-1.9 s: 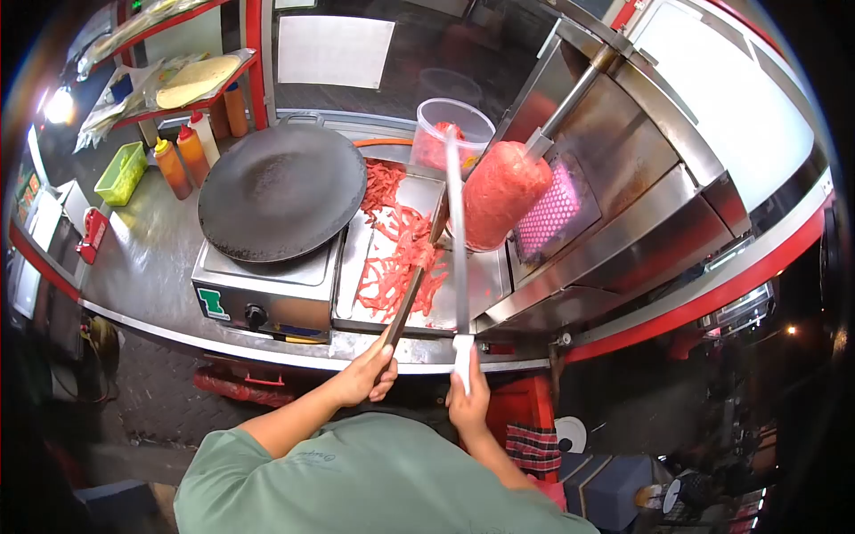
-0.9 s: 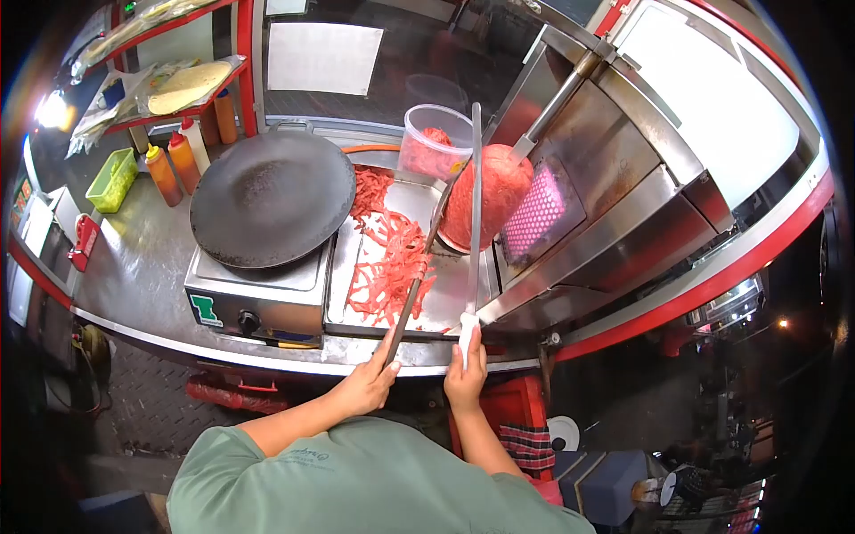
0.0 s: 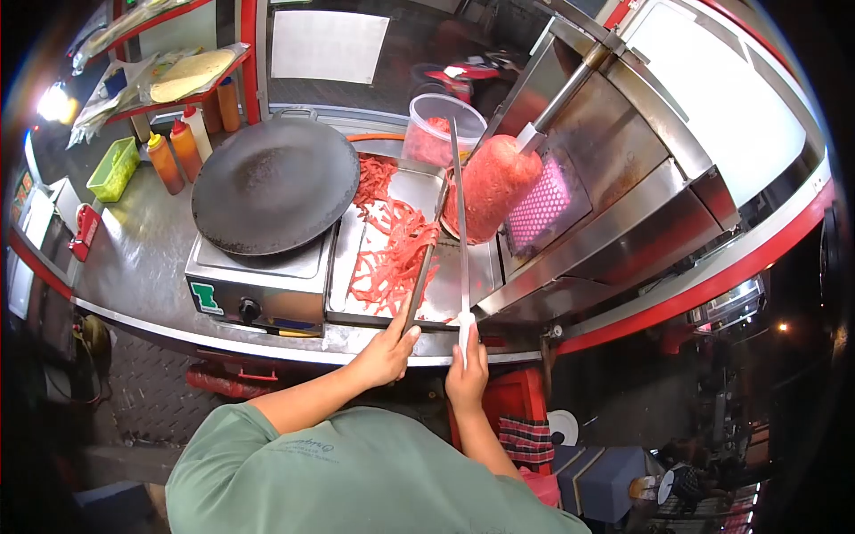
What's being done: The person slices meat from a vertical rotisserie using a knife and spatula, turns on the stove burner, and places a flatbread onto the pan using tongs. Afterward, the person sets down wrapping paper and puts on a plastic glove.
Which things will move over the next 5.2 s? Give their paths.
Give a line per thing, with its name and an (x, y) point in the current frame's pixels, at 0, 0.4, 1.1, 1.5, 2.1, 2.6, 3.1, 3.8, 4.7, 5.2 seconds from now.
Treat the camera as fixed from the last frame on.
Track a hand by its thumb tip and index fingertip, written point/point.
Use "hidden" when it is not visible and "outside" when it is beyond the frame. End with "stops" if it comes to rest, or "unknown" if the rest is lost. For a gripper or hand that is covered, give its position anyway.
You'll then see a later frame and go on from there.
long knife with white handle: (464, 254) (457, 258) (442, 291) (476, 281) (480, 235) (485, 233) (476, 260) (465, 254) (465, 235) (477, 221)
metal spatula with dark handle: (426, 263) (429, 256) (408, 265) (404, 267) (408, 282) (407, 283) (416, 274) (421, 270) (407, 275) (414, 280)
left hand: (418, 333)/(407, 294) (422, 318)/(416, 282) (383, 320)/(397, 314) (380, 353)/(381, 316) (381, 367)/(380, 330) (374, 373)/(374, 336) (391, 361)/(386, 322) (408, 347)/(399, 306) (377, 352)/(386, 329) (391, 364)/(389, 328)
right hand: (458, 352)/(474, 329) (455, 349)/(470, 322) (446, 395)/(459, 369) (456, 379)/(474, 358) (461, 337)/(480, 316) (460, 337)/(480, 318) (460, 364)/(479, 342) (457, 352)/(473, 328) (450, 342)/(468, 315) (455, 328)/(477, 305)

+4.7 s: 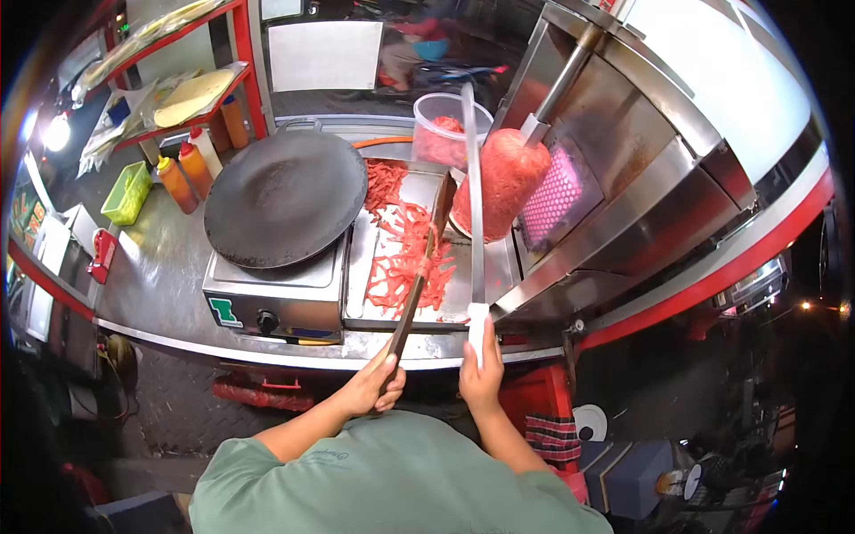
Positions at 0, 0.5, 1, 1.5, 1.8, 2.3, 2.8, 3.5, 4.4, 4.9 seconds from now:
long knife with white handle: (477, 234) (488, 218) (500, 234) (492, 267) (489, 240) (485, 250) (479, 276) (472, 249) (491, 231) (492, 234)
metal spatula with dark handle: (421, 278) (428, 283) (433, 280) (438, 273) (439, 273) (442, 261) (439, 262) (423, 272) (431, 283) (436, 280)
left hand: (394, 357)/(403, 333) (409, 368)/(406, 332) (416, 369)/(410, 329) (426, 356)/(415, 315) (431, 352)/(419, 312) (435, 338)/(421, 301) (436, 321)/(427, 284) (404, 346)/(405, 318) (416, 371)/(407, 331) (426, 361)/(415, 321)
right hand: (468, 343)/(485, 315) (473, 329)/(493, 304) (487, 342)/(506, 319) (479, 370)/(498, 347) (482, 344)/(499, 320) (482, 355)/(499, 330) (481, 375)/(495, 349) (469, 356)/(488, 328) (479, 337)/(498, 311) (483, 338)/(502, 312)

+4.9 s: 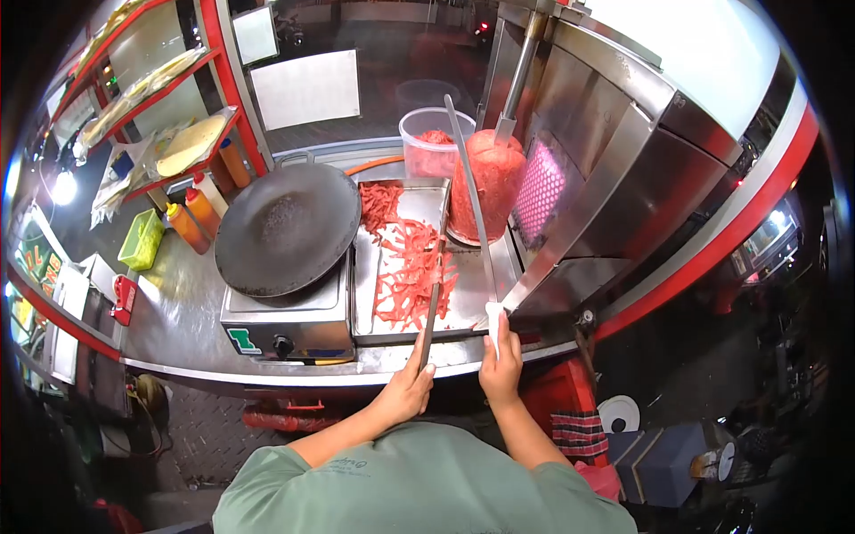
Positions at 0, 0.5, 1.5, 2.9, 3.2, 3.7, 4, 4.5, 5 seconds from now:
long knife with white handle: (484, 238) (477, 259) (461, 295) (487, 265) (489, 296) (481, 293) (475, 292) (463, 297) (497, 263)
metal spatula with dark handle: (436, 290) (437, 283) (422, 273) (429, 286) (433, 278) (435, 275) (433, 268) (419, 283) (421, 284)
left hand: (433, 369)/(421, 331) (440, 354)/(424, 317) (409, 323)/(429, 338) (420, 374)/(412, 337) (428, 365)/(417, 326) (434, 348)/(422, 313) (433, 325)/(442, 308) (401, 340)/(422, 341) (414, 362)/(406, 327)
right hand: (489, 340)/(503, 313) (489, 356)/(500, 330) (475, 399)/(485, 367) (483, 367)/(500, 344) (487, 394)/(501, 371) (485, 392)/(498, 367) (487, 394)/(499, 367) (478, 395)/(488, 366) (488, 375)/(504, 351)

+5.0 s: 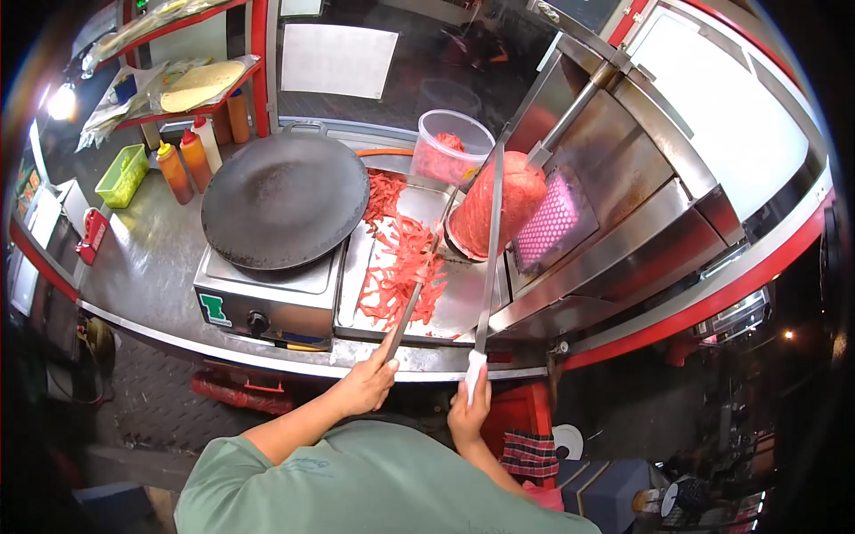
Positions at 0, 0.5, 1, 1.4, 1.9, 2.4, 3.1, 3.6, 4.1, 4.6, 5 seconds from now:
long knife with white handle: (490, 280) (489, 261) (482, 259) (478, 265) (469, 273) (453, 285) (491, 255) (489, 253) (482, 269) (477, 298) (471, 291)
metal spatula with dark handle: (418, 287) (422, 295) (431, 292) (433, 290) (435, 285) (427, 282) (426, 291) (427, 294) (432, 287) (437, 280) (438, 278)
left hand: (397, 365)/(393, 327) (395, 380)/(395, 341) (414, 373)/(405, 333) (420, 369)/(409, 330) (428, 350)/(419, 315) (410, 308)/(411, 349) (401, 372)/(399, 334) (405, 376)/(401, 338) (417, 366)/(408, 325) (424, 356)/(414, 316) (429, 347)/(418, 309)
right hand: (462, 387)/(481, 367) (467, 361)/(486, 340) (464, 358)/(484, 335) (464, 362)/(483, 340) (463, 368)/(480, 344) (444, 380)/(460, 349) (464, 361)/(485, 340) (469, 355)/(489, 332) (465, 369)/(483, 347) (462, 395)/(479, 374) (461, 386)/(479, 363)

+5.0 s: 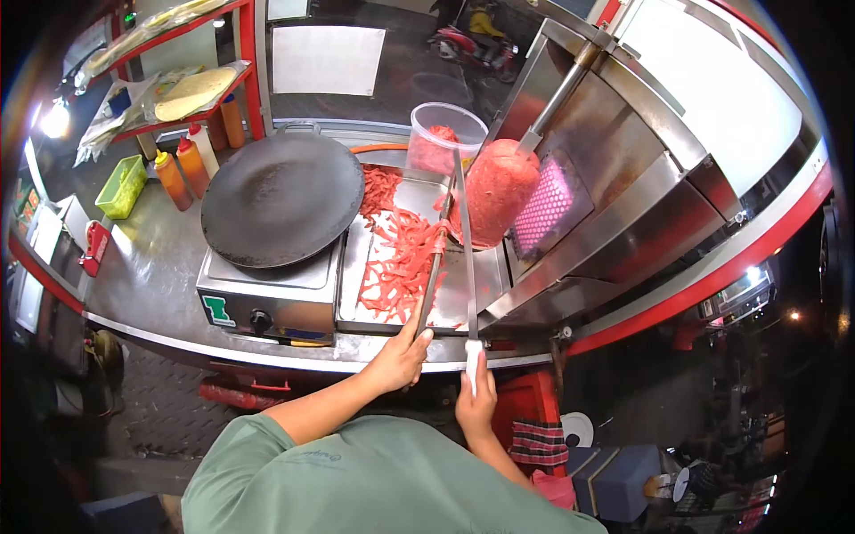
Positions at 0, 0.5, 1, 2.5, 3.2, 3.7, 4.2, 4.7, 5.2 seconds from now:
long knife with white handle: (470, 279) (489, 280) (482, 294) (461, 271) (490, 284) (486, 269) (480, 252) (475, 257) (468, 277)
metal spatula with dark handle: (436, 267) (422, 291) (430, 284) (431, 263) (420, 285) (429, 285) (436, 279) (439, 271) (436, 263)
left hand: (430, 336)/(418, 299) (404, 380)/(398, 339) (416, 367)/(407, 327) (413, 291)/(417, 332) (400, 368)/(398, 330) (418, 369)/(406, 329) (429, 358)/(416, 317) (438, 342)/(420, 303) (435, 316)/(429, 287)
right hand: (465, 375)/(482, 351) (468, 381)/(485, 359) (468, 392)/(484, 372) (463, 360)/(479, 326) (471, 380)/(488, 359) (469, 372)/(486, 350) (473, 350)/(489, 328) (474, 353)/(489, 327) (473, 372)/(487, 346)

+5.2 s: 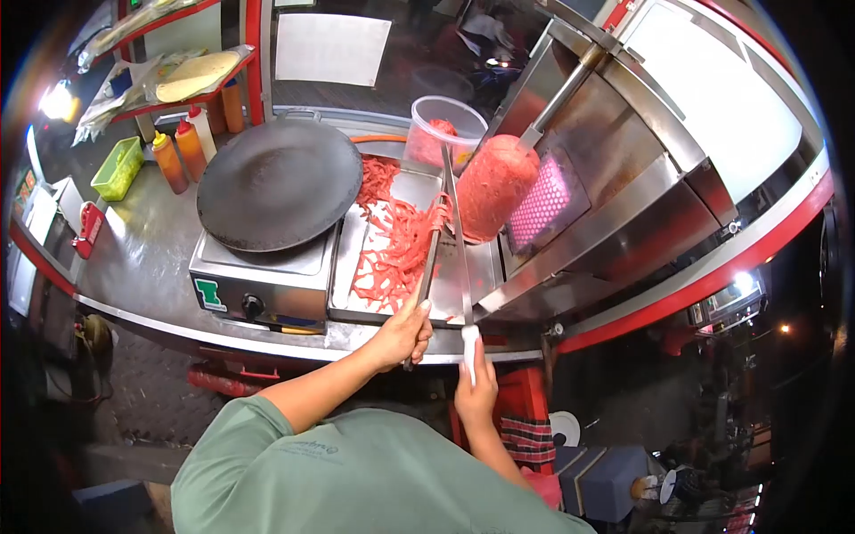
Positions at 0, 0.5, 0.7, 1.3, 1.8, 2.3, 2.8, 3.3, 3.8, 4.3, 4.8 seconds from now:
long knife with white handle: (462, 270) (450, 288) (461, 256) (489, 241) (478, 282) (477, 297) (470, 278) (457, 264) (482, 224) (479, 245) (475, 282)
metal spatula with dark handle: (432, 254) (423, 253) (417, 264) (418, 277) (424, 270) (430, 266) (432, 257) (427, 248) (416, 272) (420, 274) (427, 267)
left hand: (429, 307)/(424, 278) (407, 297)/(419, 323) (398, 337)/(400, 308) (399, 360)/(392, 320) (411, 351)/(403, 310) (420, 341)/(408, 301) (426, 327)/(413, 290) (416, 284)/(428, 285) (394, 353)/(392, 318) (402, 353)/(396, 313) (415, 342)/(405, 302)
right hand: (464, 365)/(479, 339) (444, 396)/(460, 365) (455, 363)/(472, 336) (469, 345)/(487, 323) (459, 378)/(477, 359) (462, 390)/(479, 371) (462, 374)/(478, 352) (461, 353)/(476, 323) (461, 333)/(480, 308) (461, 348)/(480, 327) (461, 380)/(478, 358)

